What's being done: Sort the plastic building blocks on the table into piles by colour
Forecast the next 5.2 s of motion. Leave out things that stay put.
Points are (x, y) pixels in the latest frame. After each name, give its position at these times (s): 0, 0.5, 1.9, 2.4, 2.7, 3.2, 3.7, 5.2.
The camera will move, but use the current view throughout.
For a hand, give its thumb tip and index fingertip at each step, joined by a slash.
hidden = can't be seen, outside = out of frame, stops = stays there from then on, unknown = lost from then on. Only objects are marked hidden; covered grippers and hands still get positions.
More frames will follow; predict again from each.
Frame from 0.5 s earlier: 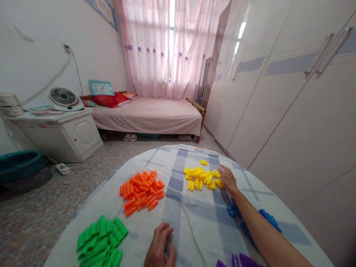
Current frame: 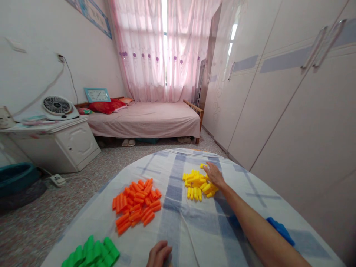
pile of blue blocks: (278, 231) (278, 231) (257, 228) (260, 232) (253, 233) (271, 238) (265, 235) (264, 228)
pile of green blocks: (93, 254) (93, 254) (93, 254) (93, 254) (93, 254) (93, 254) (93, 254) outside
right hand: (205, 167)/(205, 164) (203, 170)/(200, 172) (235, 221)/(230, 207) (256, 220)/(249, 206) (246, 221)/(240, 205) (240, 222)/(237, 209) (263, 240)/(267, 215) (293, 245)/(289, 227)

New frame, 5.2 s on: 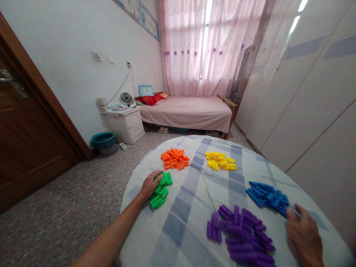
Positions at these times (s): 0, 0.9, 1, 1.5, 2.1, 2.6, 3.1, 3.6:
left hand: (162, 175)/(164, 172) (195, 205)/(201, 196) (209, 221)/(215, 210) (197, 214)/(198, 217) (191, 215)/(192, 219) stops
right hand: (288, 208)/(295, 204) (288, 209)/(293, 205) (288, 209)/(294, 205) (287, 210)/(291, 204) (288, 211)/(291, 204) (287, 209)/(290, 204) (283, 209)/(288, 202) (241, 255)/(247, 220)

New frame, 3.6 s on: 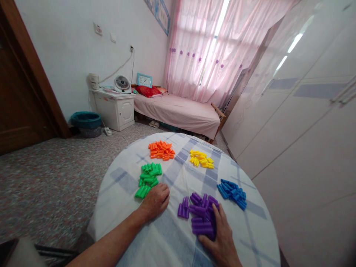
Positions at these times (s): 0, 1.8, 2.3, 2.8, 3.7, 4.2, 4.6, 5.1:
pile of green blocks: (149, 179) (149, 179) (149, 179) (159, 181) (179, 185) (183, 187) (180, 187) (188, 179)
pile of purple blocks: (201, 214) (190, 183) (190, 183) (192, 184) (194, 184) (194, 185) (192, 186) (199, 186)
right hand: (202, 233)/(213, 206) (196, 195)/(200, 185) (197, 195)/(199, 186) (197, 195)/(199, 186) (197, 195)/(199, 186) (199, 195)/(200, 185) (199, 196)/(199, 185) (206, 193)/(206, 185)

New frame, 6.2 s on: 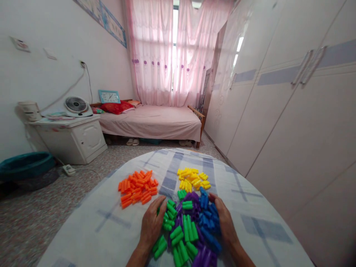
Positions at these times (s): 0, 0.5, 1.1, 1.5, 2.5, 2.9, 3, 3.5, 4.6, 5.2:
pile of yellow blocks: (194, 179) (187, 179) (189, 184) (190, 191) (181, 199) (188, 203) stops
pile of blue blocks: (210, 220) (201, 229) stops
pile of green blocks: (177, 230) (168, 240) stops
pile of orange blocks: (138, 188) (138, 188) (138, 188) (138, 188) (138, 188) (138, 188) (138, 188) (140, 186) (161, 204) (163, 211)
left hand: (165, 203)/(167, 198) (164, 202)/(166, 197) (164, 201)/(167, 197) (163, 201)/(167, 196) (164, 200)/(168, 196) (161, 200)/(166, 195) (159, 200)/(164, 195) (125, 186)/(128, 178) (180, 194)/(185, 190) (158, 176)/(159, 173)
right hand: (216, 199)/(208, 194) (193, 175)/(190, 169) (180, 175)/(181, 176) (177, 209)/(171, 201) (180, 199)/(176, 197) (218, 208)/(215, 199) (227, 210)/(224, 204) (227, 213)/(224, 207) (224, 214)/(222, 209) (224, 215)/(222, 210)

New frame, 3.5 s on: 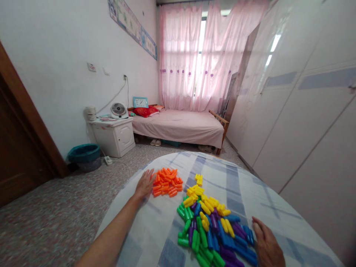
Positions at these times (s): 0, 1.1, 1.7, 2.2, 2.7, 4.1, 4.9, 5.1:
pile of orange blocks: (167, 182) (188, 200) (186, 210) (195, 214) (197, 217) hidden hidden hidden
heap of mixed-colour blocks: hidden hidden hidden hidden hidden (207, 219) (221, 250) (223, 254)
left hand: (155, 179)/(158, 173) (207, 194)/(211, 191) (182, 176)/(183, 173) (213, 187)/(216, 187) (207, 176)/(208, 175) (169, 217)/(173, 208) (221, 219)/(222, 210) (245, 240)/(251, 235)
right hand: (255, 225)/(251, 220) (252, 226)/(249, 221) (251, 227)/(249, 222) (251, 226)/(247, 221) (252, 227)/(246, 221) (243, 227)/(239, 217) (235, 222)/(228, 208) (240, 226)/(227, 209)

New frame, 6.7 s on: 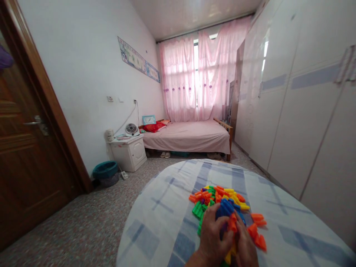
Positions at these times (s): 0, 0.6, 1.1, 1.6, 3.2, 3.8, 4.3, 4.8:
heap of mixed-colour blocks: (222, 217) (226, 225) (221, 234) (224, 235) (217, 202) (218, 234) (219, 248) (217, 217)
left hand: (230, 233)/(231, 220) (191, 201)/(190, 194) (202, 195)/(203, 191) (232, 212)/(237, 208) (211, 180)/(219, 183) (206, 209)/(214, 216) (193, 213)/(192, 206) (202, 200)/(206, 200)
right hand: (237, 220)/(231, 208) (264, 219)/(265, 214) (234, 206)/(232, 201) unknown

